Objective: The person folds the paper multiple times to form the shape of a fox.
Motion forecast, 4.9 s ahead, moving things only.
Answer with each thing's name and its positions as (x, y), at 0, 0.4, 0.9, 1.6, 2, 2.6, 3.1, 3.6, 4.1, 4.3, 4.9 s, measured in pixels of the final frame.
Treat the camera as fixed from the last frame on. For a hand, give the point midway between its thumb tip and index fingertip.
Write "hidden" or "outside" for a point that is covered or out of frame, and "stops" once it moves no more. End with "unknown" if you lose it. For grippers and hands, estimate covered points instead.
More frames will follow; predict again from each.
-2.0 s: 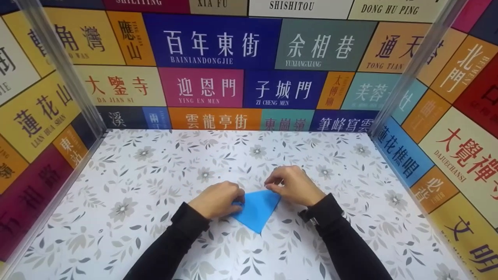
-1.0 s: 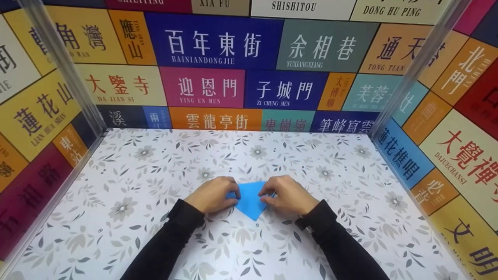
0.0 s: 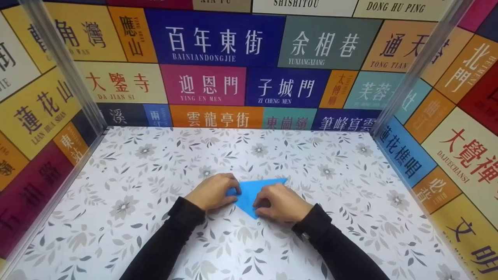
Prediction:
right hand: (260, 206) (259, 210) (259, 211) (258, 210) (257, 203) (256, 198) (259, 200) (258, 193) (257, 187) (256, 185) (256, 180)

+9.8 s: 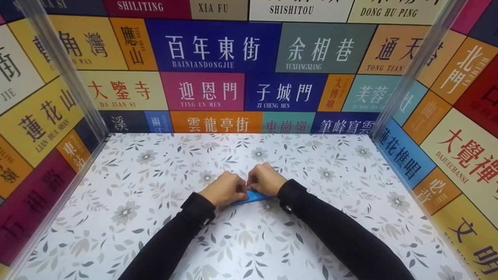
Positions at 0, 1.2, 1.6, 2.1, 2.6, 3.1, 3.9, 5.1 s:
left hand: (252, 193) (250, 193) (250, 195) (249, 196) (244, 197) (237, 197) (234, 198) (247, 193)

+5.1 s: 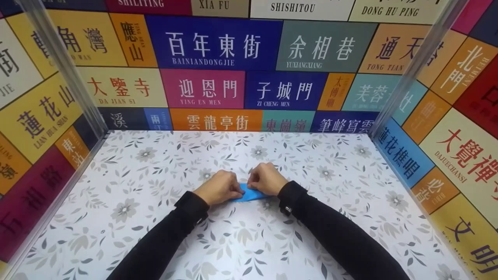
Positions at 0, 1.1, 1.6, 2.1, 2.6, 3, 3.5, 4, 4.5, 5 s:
right hand: (254, 182) (254, 192) (254, 193) (256, 194) (259, 193) (263, 193) (265, 193) (268, 193) (273, 193) (278, 193)

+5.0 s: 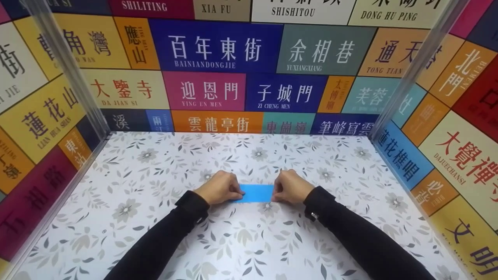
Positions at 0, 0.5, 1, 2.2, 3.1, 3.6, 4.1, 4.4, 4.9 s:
right hand: (279, 194) (278, 194) (278, 194) (277, 184) (277, 192) stops

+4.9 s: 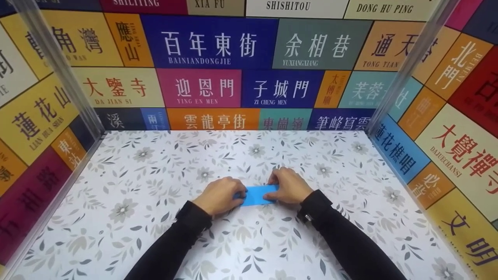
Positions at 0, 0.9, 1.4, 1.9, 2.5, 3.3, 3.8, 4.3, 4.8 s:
right hand: (272, 188) (270, 187) (269, 190) (269, 191) (266, 197) (264, 202) (263, 204) stops

